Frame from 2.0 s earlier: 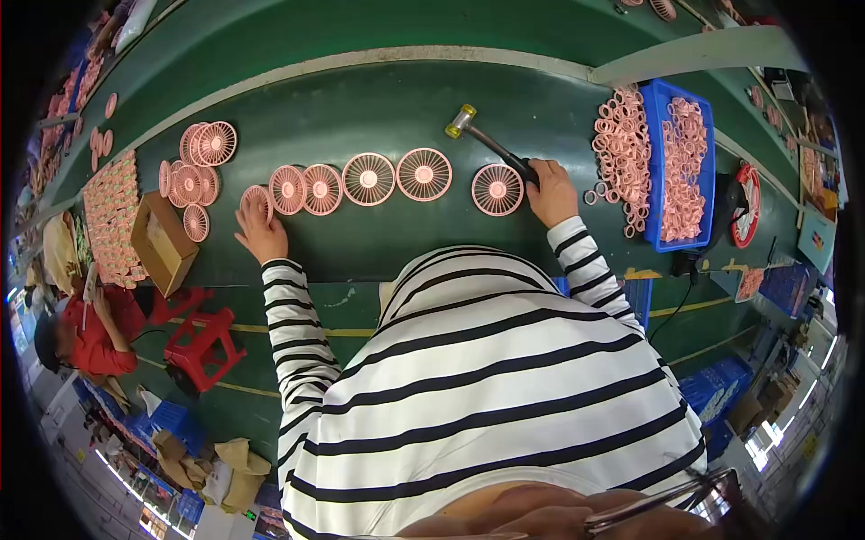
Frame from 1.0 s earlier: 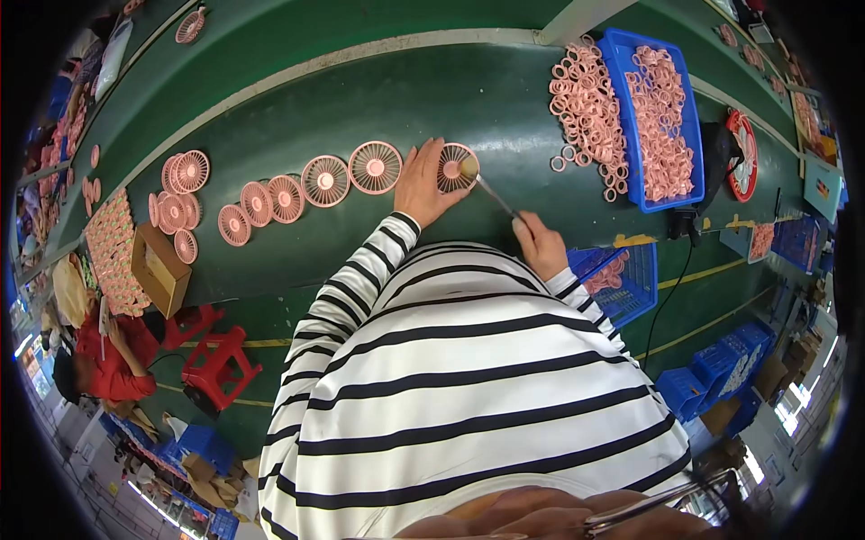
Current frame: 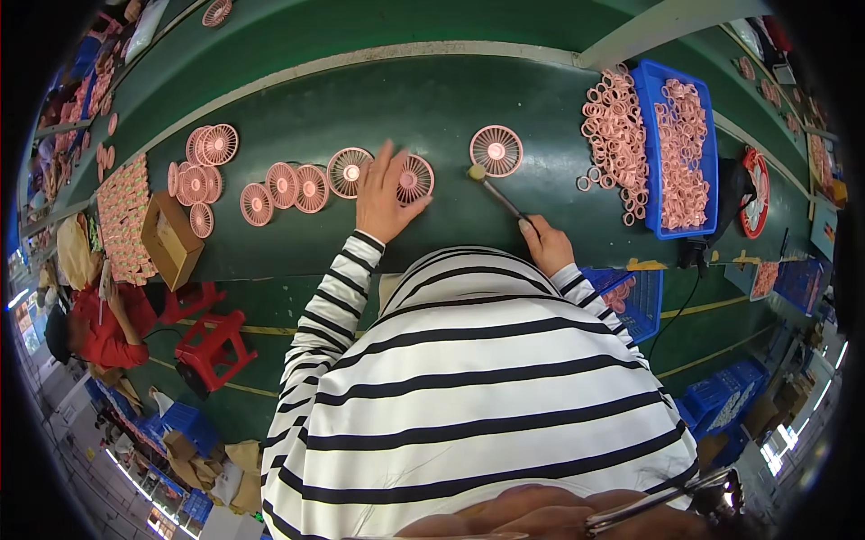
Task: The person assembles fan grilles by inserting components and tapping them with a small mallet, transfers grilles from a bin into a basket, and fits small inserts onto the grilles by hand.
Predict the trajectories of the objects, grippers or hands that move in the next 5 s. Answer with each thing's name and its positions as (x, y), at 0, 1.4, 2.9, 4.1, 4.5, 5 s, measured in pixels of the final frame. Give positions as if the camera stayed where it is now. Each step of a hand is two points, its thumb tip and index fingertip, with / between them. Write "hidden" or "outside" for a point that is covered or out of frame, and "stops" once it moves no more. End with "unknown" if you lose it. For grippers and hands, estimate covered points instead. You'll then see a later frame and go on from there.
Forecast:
small yellow-headed mallet: (504, 201) (445, 216) (419, 178) (415, 234) (420, 185) (397, 207)
pink fan grille: (408, 178) (339, 109) stops
pink fan grille: (351, 173) (353, 174) (429, 118) stops
pink fan grille: (309, 189) (309, 189) (373, 197) (403, 158) stops
pink fan grille: (281, 185) (281, 185) (281, 185) (281, 185) (318, 181) (339, 195)
pink fan grille: (257, 204) (257, 204) (257, 204) (257, 204) (286, 204) (302, 214)
left hand: (424, 196)/(403, 152) (378, 183)/(339, 151) (391, 204)/(372, 201) (322, 196)/(285, 180) (343, 183)/(324, 166) (375, 202)/(322, 181)
right hand: (522, 224)/(525, 220) (471, 227)/(479, 221) (444, 197)/(457, 195) (443, 239)/(454, 230) (443, 200)/(456, 200) (425, 216)/(439, 210)

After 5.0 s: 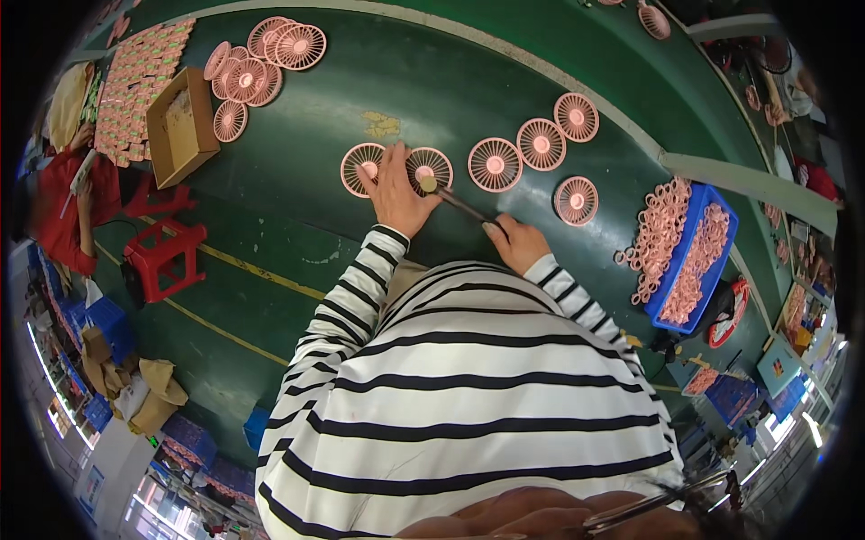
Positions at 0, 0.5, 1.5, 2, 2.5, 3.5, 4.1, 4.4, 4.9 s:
small yellow-headed mallet: (464, 207) (454, 205) (419, 200) (533, 166) (569, 108) (564, 212) stops
pink fan grille: (576, 201) (576, 201) (576, 201) (584, 156) (544, 15) stops
pink fan grille: (427, 173) outside stops
pink fan grille: (366, 170) (360, 169) (389, 172) (490, 132) outside stops
pink fan grille: (230, 120) (230, 120) (230, 120) (230, 120) (230, 120) (195, 149) (322, 156) (293, 146) (319, 165)
left hand: (441, 190)/(400, 144) (411, 194)/(373, 157) (406, 192)/(365, 153) (496, 174)/(494, 123) (290, 15)/(255, 5) (217, 129)/(192, 120) (324, 154)/(314, 141) (310, 130)/(291, 129) (321, 153)/(288, 153)
right hand: (489, 228)/(499, 226) (479, 228)/(496, 228) (444, 217)/(463, 214) (531, 187)/(548, 186) (563, 135)/(578, 131) (612, 203)/(617, 201) (595, 209)/(594, 208) (538, 204)/(539, 206) (536, 231)/(539, 233)

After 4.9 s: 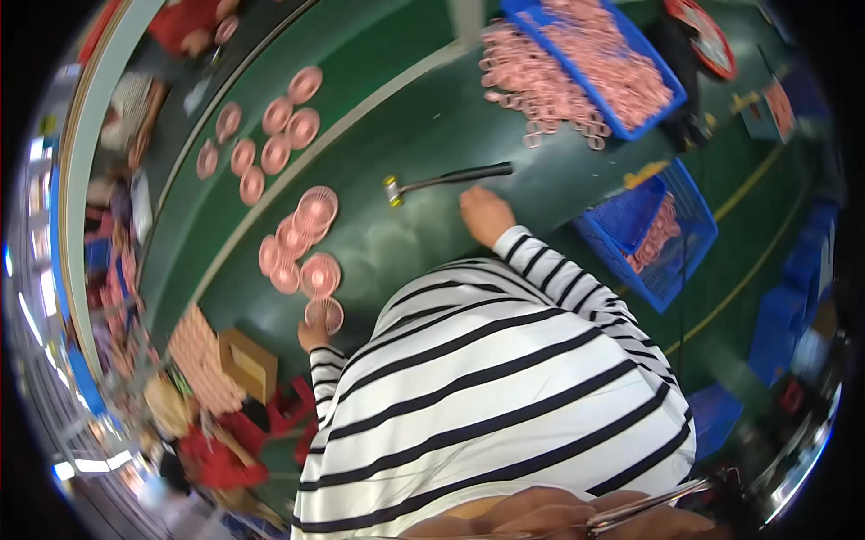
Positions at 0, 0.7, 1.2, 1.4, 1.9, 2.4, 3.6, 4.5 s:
pink fan grille: (323, 315) (349, 247) (363, 219) (375, 221) (399, 238) (432, 213) stops
pink fan grille: (316, 209) (316, 209) (316, 209) (316, 209) (316, 209) (316, 209) (331, 218) (384, 219)
small pink ring insert: hidden (365, 250) (366, 218) hidden hidden hidden hidden hidden
left hand: (322, 306)/(310, 322) (323, 250)/(342, 234) (377, 238)/(360, 225) (376, 231)/(360, 205) (402, 239)/(395, 217) (442, 236)/(441, 215) (334, 212)/(318, 213) (377, 232)/(379, 213)
right hand: (467, 207)/(470, 205) (377, 258)/(370, 251) (371, 228)/(372, 220) (382, 224)/(369, 208) (418, 234)/(408, 215) (529, 139)/(539, 143) (454, 183)/(453, 174) (392, 231)/(386, 217)

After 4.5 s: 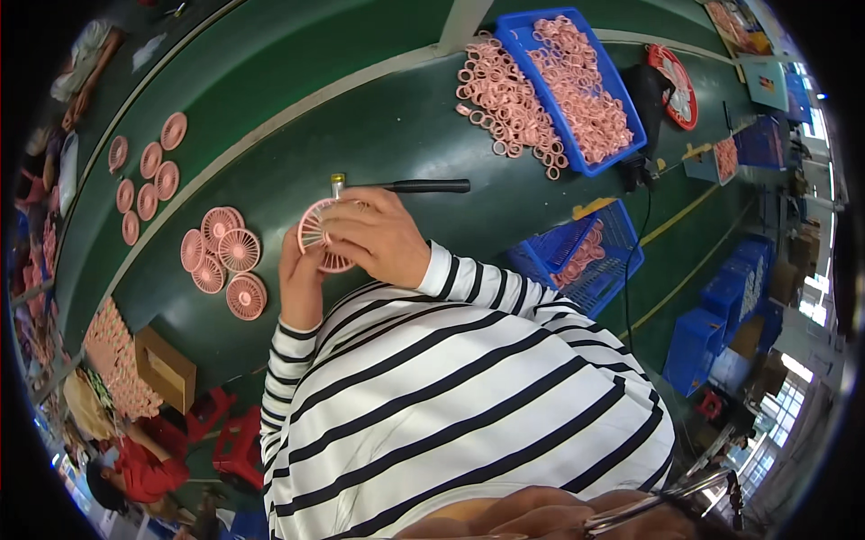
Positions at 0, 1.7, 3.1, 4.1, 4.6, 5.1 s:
pink fan grille: (328, 235) (340, 254) (304, 259) (312, 257) stops
pink fan grille: (238, 250) (238, 250) (238, 250) (232, 246) (318, 237) (318, 267)
small pink ring insert: hidden hidden hidden (467, 162) (404, 187) (358, 235)
left hand: (317, 247)/(320, 224) (337, 255)/(334, 233) (317, 267)/(316, 245) (254, 241)/(243, 239) (330, 219)/(327, 220) (331, 230)/(340, 216)
right hand: (336, 248)/(331, 232) (360, 260)/(357, 251) (497, 150)/(506, 147) (465, 165)/(474, 165) (407, 199)/(412, 192) (366, 245)/(365, 239)

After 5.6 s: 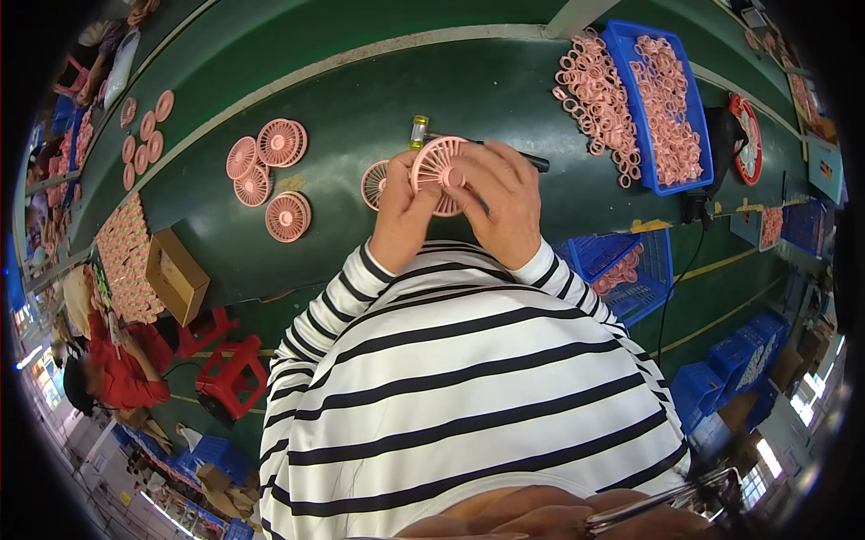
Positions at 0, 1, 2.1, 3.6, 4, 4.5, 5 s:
pink fan grille: (443, 175) (510, 179) stops
pink fan grille: (285, 217) (285, 217) (374, 188) (475, 214) (485, 212) (490, 220) (488, 233)
small pink ring insert: hidden (570, 107) (504, 158) (485, 192) (487, 195) hidden hidden
left hand: (435, 182)/(431, 160) (499, 189)/(500, 173) (352, 189)/(359, 176) (459, 209)/(452, 187) (471, 206)/(451, 174) (480, 229)/(471, 164) (473, 216)/(473, 186)
right hand: (459, 185)/(462, 168) (565, 110)/(568, 111) (512, 177)/(505, 174) (486, 203)/(496, 199) (491, 201)/(499, 197) (488, 215)/(488, 185) (485, 235)/(468, 216)

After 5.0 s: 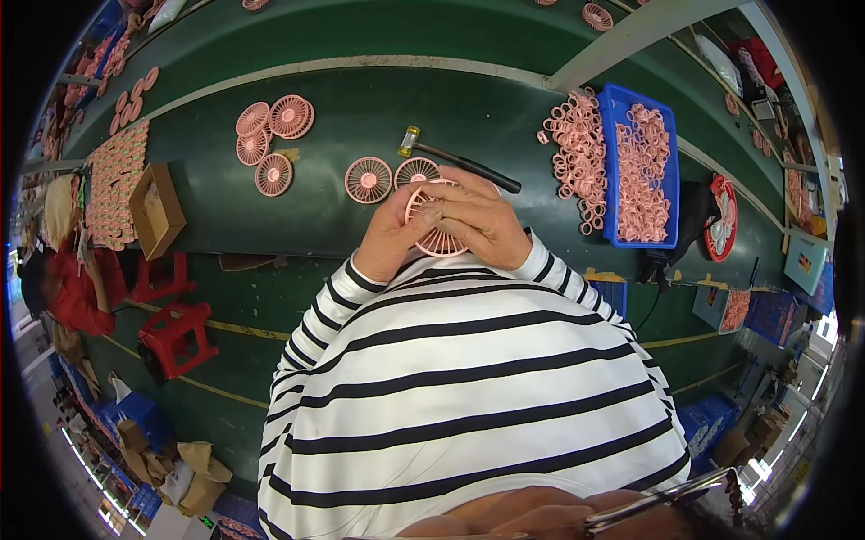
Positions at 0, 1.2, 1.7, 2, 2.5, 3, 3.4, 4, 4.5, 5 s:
pink fan grille: (439, 219) (331, 191) stops
pink fan grille: (273, 174) (273, 174) (271, 169) (260, 161) (344, 144) (422, 188) (413, 183) (433, 213) (446, 201) (455, 219)
small pink ring insert: hidden hidden hidden hidden (482, 136) (441, 174) (435, 177) hidden hidden hidden
left hand: (433, 211)/(441, 189) (354, 199)/(341, 182) (280, 170)/(276, 170) (270, 165)/(256, 156) (350, 154)/(334, 131) (408, 172)/(420, 153) (418, 193)/(411, 170) (425, 204)/(423, 172) (426, 190)/(433, 173) (431, 206)/(448, 193)
right hand: (438, 228)/(428, 208) (531, 140)/(532, 138) (518, 154)/(519, 152) (516, 154)/(528, 147) (483, 146)/(485, 149) (445, 192)/(450, 184) (434, 194)/(442, 179) (438, 214)/(420, 193) (442, 205)/(434, 188) (444, 228)/(442, 211)

